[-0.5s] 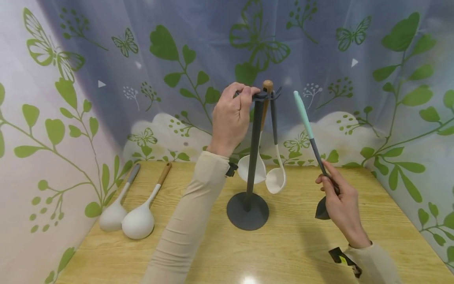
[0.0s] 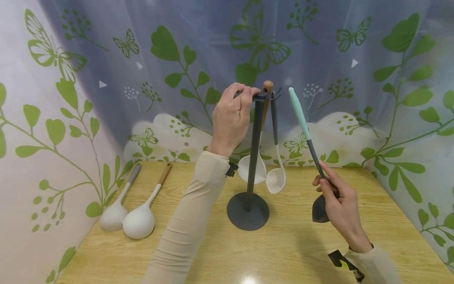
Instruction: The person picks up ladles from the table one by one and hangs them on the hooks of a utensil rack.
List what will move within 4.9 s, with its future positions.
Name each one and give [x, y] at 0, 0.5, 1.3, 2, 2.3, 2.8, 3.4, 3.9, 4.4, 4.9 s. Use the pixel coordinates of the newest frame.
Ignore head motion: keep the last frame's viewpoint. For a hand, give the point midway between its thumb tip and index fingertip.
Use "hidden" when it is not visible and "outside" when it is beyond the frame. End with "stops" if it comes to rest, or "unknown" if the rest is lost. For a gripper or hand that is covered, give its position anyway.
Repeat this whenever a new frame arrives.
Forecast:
black ladle with mint handle: [313, 152] [311, 154] [309, 155] [297, 157] [292, 157] [283, 155] [278, 154] stops
right hand: [315, 169] [314, 171] [311, 172] [298, 174] [292, 173] [282, 173] [277, 172] [282, 143] [279, 95] [260, 97]

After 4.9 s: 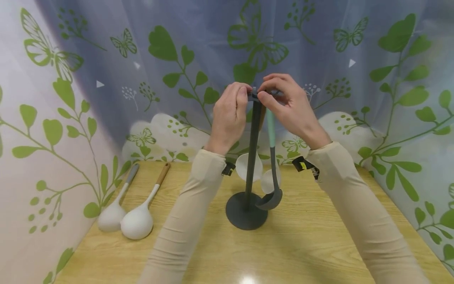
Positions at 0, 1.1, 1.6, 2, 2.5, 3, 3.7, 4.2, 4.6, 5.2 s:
left hand: [247, 94] [249, 94] [247, 91] [237, 93] [227, 121] [214, 146] [191, 174] [173, 183] [164, 190] [158, 196]

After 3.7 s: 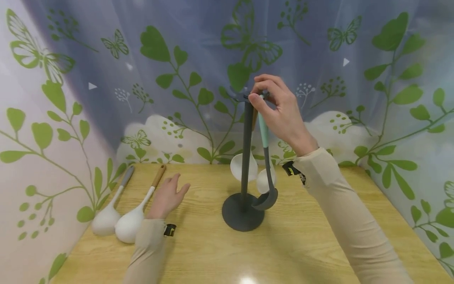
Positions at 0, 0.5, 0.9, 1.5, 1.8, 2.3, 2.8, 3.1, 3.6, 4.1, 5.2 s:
white ladle with wooden handle: [142, 205] [142, 205] [141, 204] [144, 204] [147, 197] [153, 182] [161, 172] [172, 162] [183, 154] [198, 141] [214, 137]
left hand: [186, 176] [169, 185] [159, 193] [154, 199] [154, 193] [159, 175] [166, 166] [175, 162] [186, 155] [198, 148] [212, 145]

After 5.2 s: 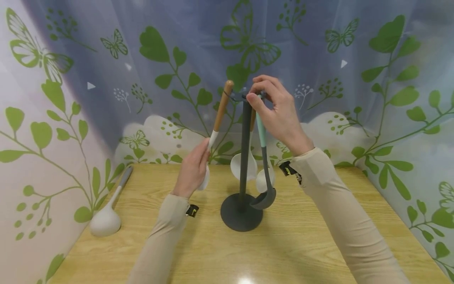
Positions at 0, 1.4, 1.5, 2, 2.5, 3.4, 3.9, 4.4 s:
white ladle with wooden handle: [214, 137] [225, 135] [226, 135] [229, 135] stops
left hand: [211, 145] [225, 141] [226, 141] [230, 141] [231, 142] [223, 144] [211, 156] [199, 164]

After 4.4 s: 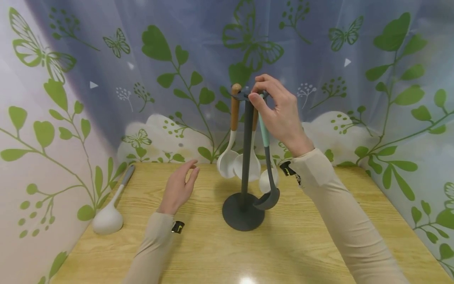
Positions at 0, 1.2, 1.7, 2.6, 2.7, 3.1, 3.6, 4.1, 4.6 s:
left hand: [201, 164] [184, 170] [170, 172] [133, 180] [130, 182] [125, 189] [126, 198] stops

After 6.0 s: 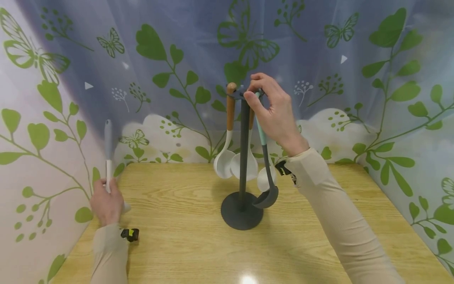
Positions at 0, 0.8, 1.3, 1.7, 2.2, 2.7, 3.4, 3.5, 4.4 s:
white ladle with gray handle: [109, 174] [131, 159] [148, 152] [148, 146] [156, 143] [169, 140] [187, 143] [189, 143] [200, 144]
left hand: [118, 177] [138, 166] [153, 162] [155, 158] [163, 157] [174, 154] [188, 156] [191, 156] [199, 157]

